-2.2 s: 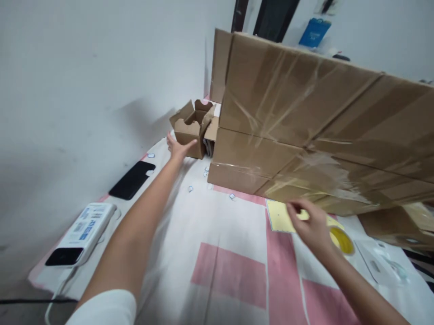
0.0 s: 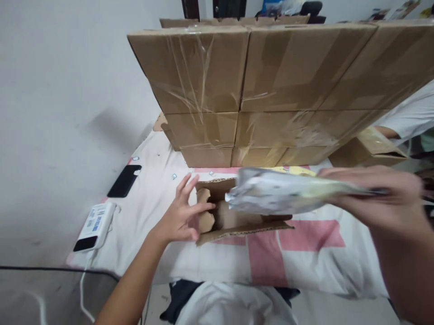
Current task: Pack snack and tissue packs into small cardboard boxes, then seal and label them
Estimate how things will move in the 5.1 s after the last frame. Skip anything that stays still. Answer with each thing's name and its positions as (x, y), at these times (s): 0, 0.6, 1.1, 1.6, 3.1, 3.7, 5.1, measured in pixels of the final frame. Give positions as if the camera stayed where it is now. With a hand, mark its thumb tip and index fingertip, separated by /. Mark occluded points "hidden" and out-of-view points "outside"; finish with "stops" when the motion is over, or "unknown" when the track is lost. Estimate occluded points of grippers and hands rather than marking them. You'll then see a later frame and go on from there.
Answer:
small taped cardboard box: (241, 217) (225, 215) (228, 217) (229, 213) (243, 221) (240, 219) (235, 202)
white snack pack: (292, 191) (223, 213) (216, 197) (229, 217) (245, 226) hidden hidden
clear pouch of labels: (344, 193) (344, 193) (344, 193) (344, 193) (344, 193) (344, 193) (316, 225)
left hand: (199, 241)/(213, 207) (186, 234)/(191, 219) (174, 223)/(185, 213) (175, 219)/(187, 214) (181, 259)/(188, 204) (213, 223)/(220, 205) (254, 232)/(257, 218)
right hand: (322, 196)/(320, 196) (242, 207)/(243, 216) (247, 195)/(242, 202) (259, 216)/(257, 218) (293, 214)/(280, 211) (281, 216)/(268, 207) (313, 238)/(307, 216)

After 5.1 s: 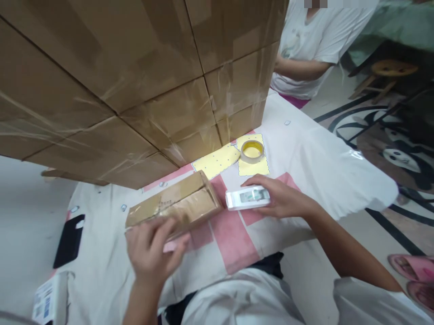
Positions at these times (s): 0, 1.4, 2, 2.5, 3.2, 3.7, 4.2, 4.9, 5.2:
small taped cardboard box: (174, 209) (174, 209) (174, 209) (174, 209) (174, 209) (176, 207) (181, 204) (178, 214) (177, 216)
clear pouch of labels: (248, 197) (244, 220) (259, 196) (286, 146) stops
small white label sticker: hidden (222, 237) (213, 242) (201, 243) (172, 265) (170, 211) hidden hidden hidden
left hand: (191, 236)/(184, 222) (222, 235)/(218, 242) (211, 237)/(207, 244) (201, 238)/(199, 246) (170, 260)/(170, 259) (173, 233)/(166, 211) (167, 233)/(175, 215) (168, 238)/(172, 224) (166, 238)/(171, 224)
right hand: (256, 207)/(245, 188) (251, 223)/(238, 215) (261, 204)/(255, 186) (281, 150)/(292, 142) (191, 226)/(189, 237) (154, 206)/(166, 204) (191, 159)/(190, 158) (234, 151)/(238, 156) (284, 118)/(286, 121)

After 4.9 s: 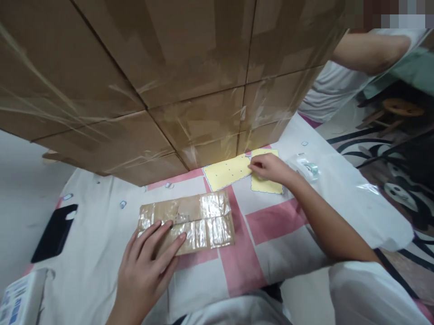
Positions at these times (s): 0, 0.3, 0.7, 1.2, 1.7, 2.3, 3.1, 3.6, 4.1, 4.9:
small taped cardboard box: (186, 224) (184, 226) (183, 227) (183, 224) (184, 221) (184, 220) (180, 229) (183, 235) (252, 246) (336, 183)
small white label sticker: hidden hidden hidden (249, 214) (231, 220) (232, 216) hidden hidden hidden hidden
left hand: (173, 250)/(182, 237) (170, 250)/(180, 237) (169, 248)/(179, 236) (169, 243)/(176, 233) (170, 244)/(178, 232) (170, 243)/(178, 232) (219, 242)/(206, 247) (221, 252)/(212, 267) (281, 294)/(283, 310) outside
right hand: (252, 165)/(255, 170) (304, 139)/(305, 143) (303, 140)/(306, 141) (252, 214)/(249, 218) (235, 218)/(228, 223) (231, 219)/(231, 211) (224, 240)/(216, 211) (228, 256)/(221, 218) (269, 313)/(331, 271) unknown

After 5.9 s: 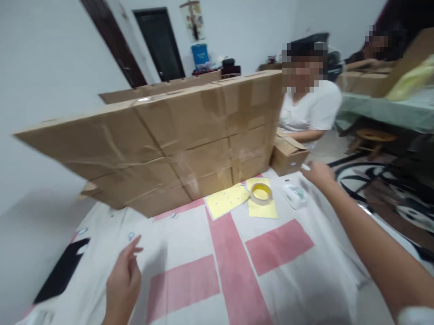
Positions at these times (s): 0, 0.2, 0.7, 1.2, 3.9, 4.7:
small taped cardboard box: (100, 196) (100, 196) (97, 188) (91, 189) (168, 288) (162, 279)
purple tissue pack: hidden hidden (125, 185) (117, 182) (74, 275) (153, 275)
left hand: (133, 257)/(138, 239) (90, 227)/(81, 218) (87, 198)/(92, 193) (85, 206)/(89, 195) (106, 302)/(109, 299) (93, 318)/(101, 307)
right hand: (298, 164)/(303, 167) (280, 171)/(282, 175) (155, 232)/(161, 236) (108, 200)/(121, 182) outside/(88, 246) (155, 272)/(154, 271)

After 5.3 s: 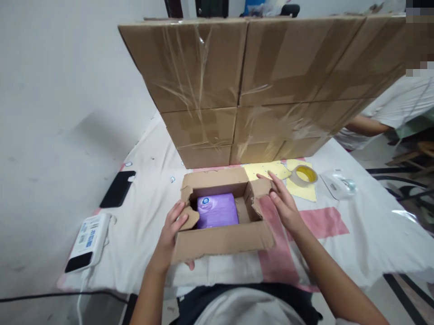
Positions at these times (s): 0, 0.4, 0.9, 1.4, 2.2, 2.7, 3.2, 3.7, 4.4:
small taped cardboard box: (222, 215) (219, 204) (220, 200) (225, 205) (226, 196) stops
clear pouch of labels: (338, 184) (338, 184) (338, 184) (338, 184) (342, 185) (330, 203) (319, 208) (323, 208) (313, 209)
left hand: (195, 273)/(185, 217) (187, 223)/(176, 205) (190, 213)/(172, 193) (218, 226)/(220, 200) (298, 246)/(313, 246) (324, 202)/(323, 195) (310, 202)/(309, 207) (320, 206)/(317, 212) (295, 202)/(293, 208)
right hand: (269, 193)/(264, 174) (260, 204)/(259, 178) (258, 192)/(258, 165) (260, 205)/(249, 190) (334, 190)/(345, 184) (332, 213)/(329, 194) (325, 216)/(318, 201) (325, 216)/(317, 203) (324, 217)/(314, 203)

